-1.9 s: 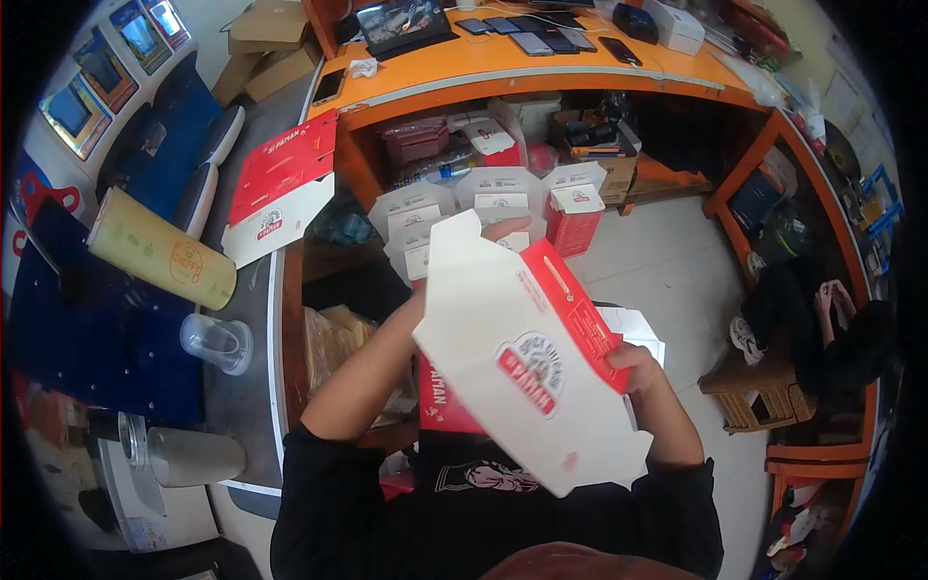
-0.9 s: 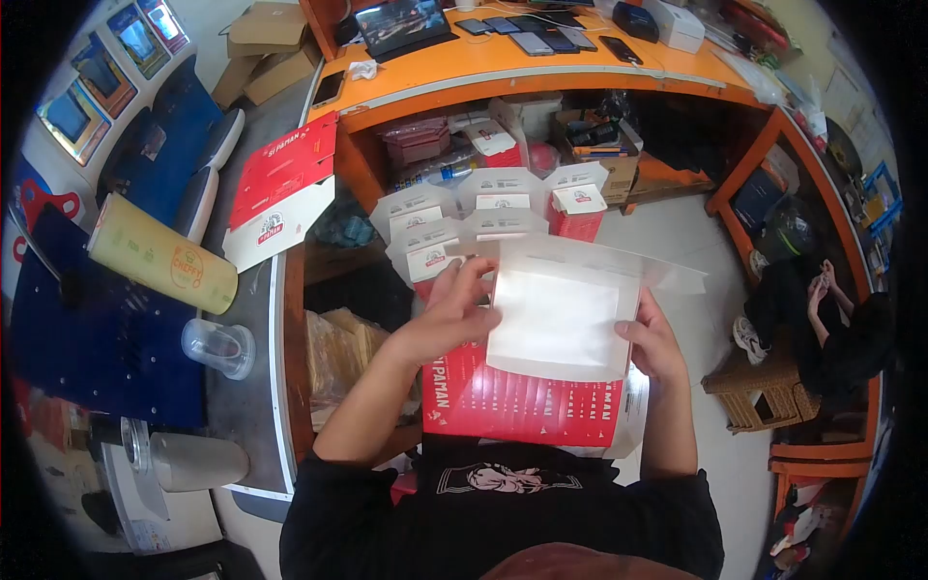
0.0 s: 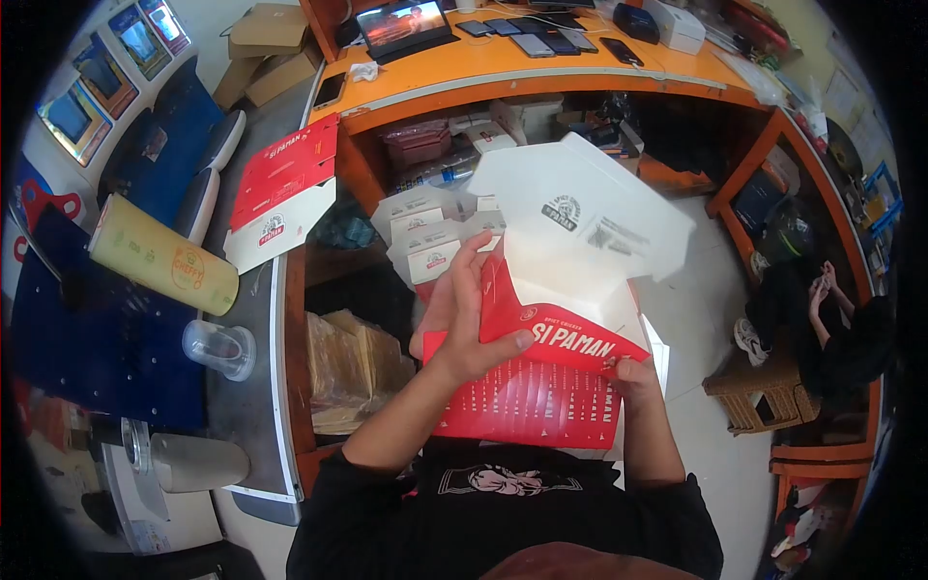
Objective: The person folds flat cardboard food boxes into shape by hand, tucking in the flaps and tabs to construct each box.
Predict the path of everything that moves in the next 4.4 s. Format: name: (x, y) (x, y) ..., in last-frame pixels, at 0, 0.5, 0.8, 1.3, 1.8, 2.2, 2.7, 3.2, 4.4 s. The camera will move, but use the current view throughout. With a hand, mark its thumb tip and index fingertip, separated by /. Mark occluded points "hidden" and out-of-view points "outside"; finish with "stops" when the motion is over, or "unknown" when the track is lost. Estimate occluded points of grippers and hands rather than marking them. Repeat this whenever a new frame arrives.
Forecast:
red and white cardboard food box: (573, 268) (565, 267) (623, 288) (655, 385) (646, 379) (639, 384) (633, 389) (628, 385) (631, 373)
stack of nested red food boxes: (522, 403) (522, 403) (522, 403) (531, 393) (527, 392) (522, 396) (525, 393) (527, 388) (516, 374)
left hand: (533, 337)/(472, 226) (525, 297)/(486, 223) (591, 289)/(569, 212) (638, 351)/(621, 351) (630, 348)/(611, 338) (619, 352)/(606, 340) (624, 330)/(611, 340) (622, 308)/(610, 332) (591, 433)/(613, 411)
right hand: (611, 362)/(607, 293) (611, 370)/(623, 327) (615, 397)/(622, 360) (620, 442)/(617, 439) (607, 442)/(601, 434) (608, 447)/(601, 435) (634, 376)/(643, 345) (607, 353)/(600, 344) (625, 444)/(626, 425)

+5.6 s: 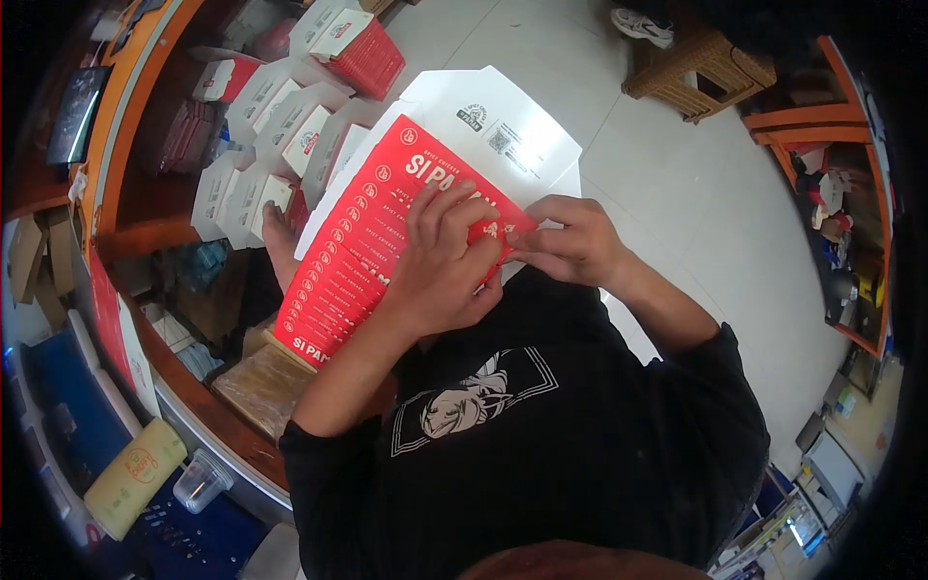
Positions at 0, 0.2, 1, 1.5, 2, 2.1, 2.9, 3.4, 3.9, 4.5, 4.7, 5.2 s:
red and white cardboard food box: (467, 162) (469, 161) (461, 208) (369, 259) (409, 243) (381, 275) (402, 263) (405, 276) stops
red and white cardboard food box: (123, 341) (123, 341) (123, 341) (123, 341) (123, 341) (116, 338) (112, 320) (74, 331) (47, 337) (80, 225) (61, 173) (109, 129)
stack of nested red food boxes: (374, 254) (375, 248) (392, 289) (311, 352) (329, 345) (312, 366) (323, 354) (329, 368) stops
left hand: (489, 267)/(484, 261) (488, 266)/(486, 260) (399, 155)/(375, 165) (402, 165)/(389, 186) (105, 273)/(95, 280) (126, 323)/(124, 328) (113, 350)/(110, 345) (68, 389)/(65, 390) (55, 415)/(56, 420) unknown
right hand: (520, 257)/(522, 242) (518, 254)/(520, 243) (395, 129)/(366, 132) (436, 115)/(386, 126) (431, 120)/(410, 128) (415, 138)/(398, 138) (418, 136)/(407, 136) (464, 80)/(441, 90) (383, 109)/(375, 116) (235, 259)/(137, 270) (419, 128)/(404, 55) unknown

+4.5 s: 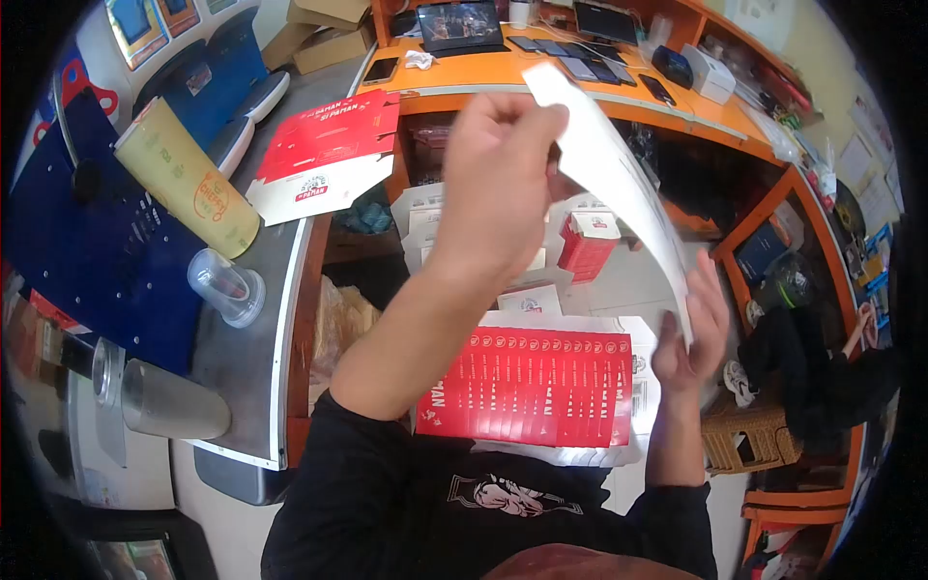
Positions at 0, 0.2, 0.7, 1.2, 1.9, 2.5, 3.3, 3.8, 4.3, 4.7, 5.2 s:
red and white cardboard food box: (616, 181) (685, 203) (692, 225) (706, 221) (713, 201) (670, 278) (650, 300) (584, 300) (566, 334) (594, 315) (557, 257)
left hand: (551, 95)/(541, 101) (592, 141)/(578, 101) (681, 220)/(653, 202) (701, 224)/(667, 178) (641, 260)/(652, 269) (598, 338)/(623, 279) (588, 382)/(603, 372) (595, 391)/(618, 355) (601, 337)/(611, 319) (629, 310)/(625, 281) (563, 199)/(573, 192)
right hand: (655, 310)/(696, 287) (734, 347)/(752, 335) (787, 292)/(814, 290) (712, 303)/(732, 268) (689, 303)/(718, 278) (688, 331)/(728, 314) (638, 371)/(648, 366) (631, 368)/(628, 353) (609, 403)/(630, 297) (590, 361)/(638, 298) (576, 369)/(589, 344)

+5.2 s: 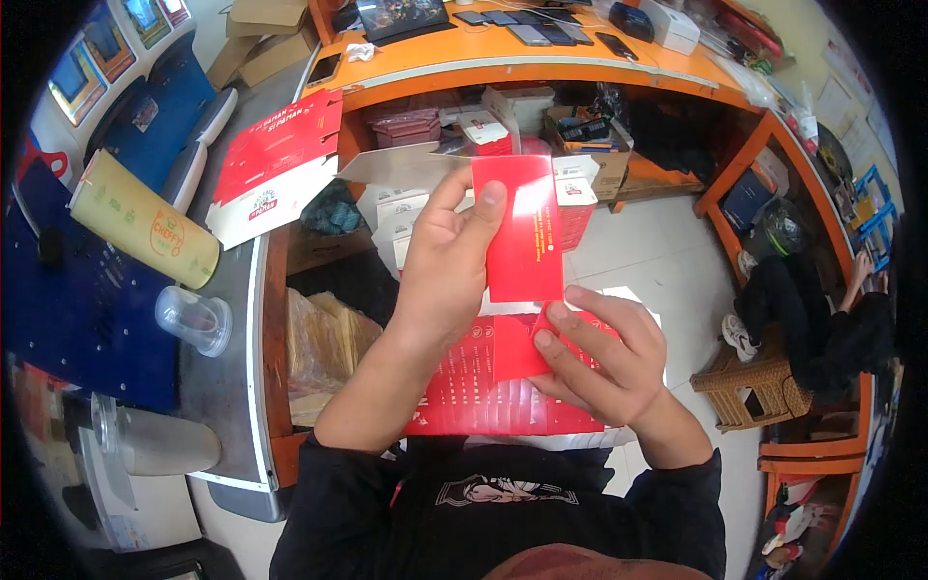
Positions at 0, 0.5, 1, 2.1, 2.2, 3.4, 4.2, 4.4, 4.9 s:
red and white cardboard food box: (515, 239) (486, 251) (562, 328) (545, 290) (539, 291) (511, 290) (538, 267) (541, 266) (548, 266)
left hand: (496, 180)/(511, 168) (554, 274)/(558, 255) (585, 348)/(599, 310) (552, 365)/(564, 352) (550, 366)/(559, 357) (546, 359)/(563, 341) (525, 247)/(542, 233) (531, 246)/(547, 234) (548, 274)/(559, 259)
right hand: (541, 366)/(548, 340) (552, 320)/(570, 315) (552, 402)/(611, 254) (608, 330)/(629, 257) (602, 361)/(602, 293) (595, 355)/(583, 333) (526, 345)/(582, 301) (538, 345)/(589, 310) (583, 351)/(582, 336)

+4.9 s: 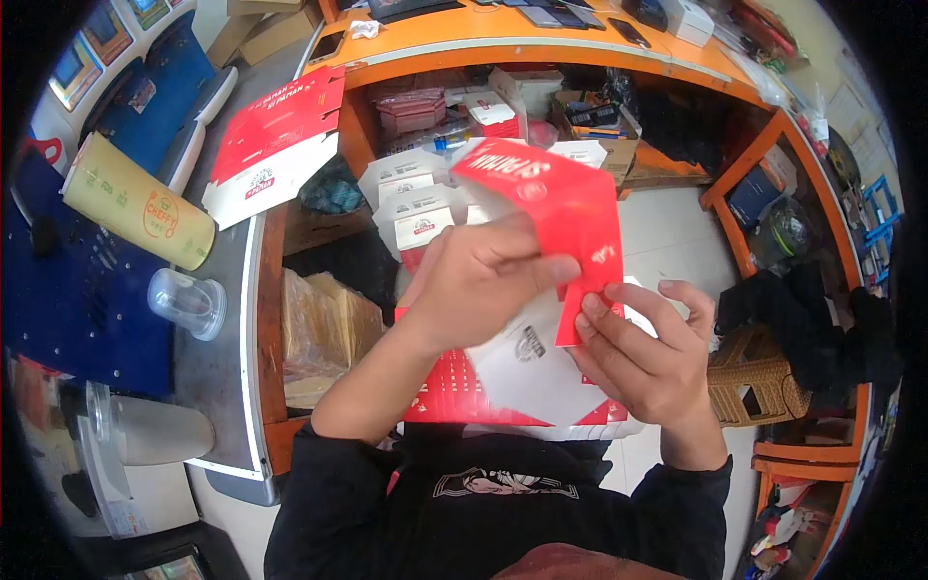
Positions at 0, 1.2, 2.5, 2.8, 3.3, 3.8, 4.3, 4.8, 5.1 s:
red and white cardboard food box: (558, 254) (571, 365) (554, 246) (578, 263) (628, 239) (606, 255) (641, 250) (660, 256) (685, 293)
left hand: (559, 262)/(570, 247) (536, 417)/(579, 390) (500, 219)/(505, 200) (516, 217)/(517, 201) (521, 252)/(520, 222) (559, 252)/(561, 224) (569, 245)/(559, 213) (650, 251)/(595, 189) (650, 277)/(632, 243)
right hand: (590, 345)/(591, 330) (586, 405)/(617, 296) (667, 346)/(641, 264) (621, 301)/(664, 241) (620, 320)/(640, 272) (597, 335)/(629, 274) (625, 332)/(635, 296) (647, 349)/(656, 321) (680, 368)/(677, 356)

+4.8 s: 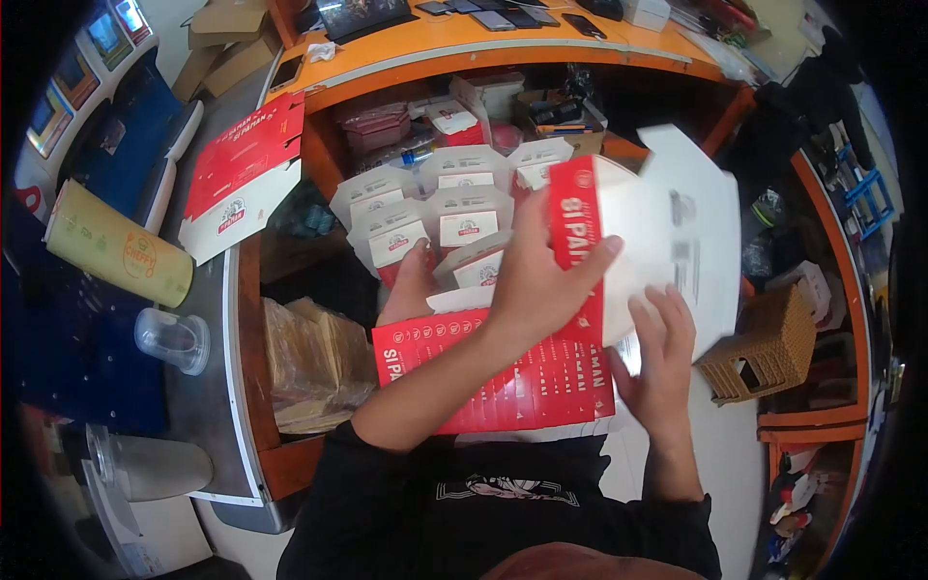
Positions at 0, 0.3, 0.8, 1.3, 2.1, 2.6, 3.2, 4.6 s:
red and white cardboard food box: (624, 246) (659, 279) (640, 347) (624, 324) (631, 350) (626, 352) (623, 351) (613, 346)
left hand: (611, 243)/(551, 187) (619, 269)/(599, 236) (609, 303)/(592, 309) (593, 291)/(583, 291) (592, 314)/(587, 307) (590, 314)/(583, 311) (593, 311)/(595, 303) (586, 313)/(595, 304)
right hand: (623, 340)/(627, 312) (662, 355)/(658, 344) (623, 408)/(617, 402) (624, 386)/(618, 384) (605, 320)/(604, 294) (601, 316)/(595, 309) (597, 315)/(591, 299) (606, 307)/(598, 283)

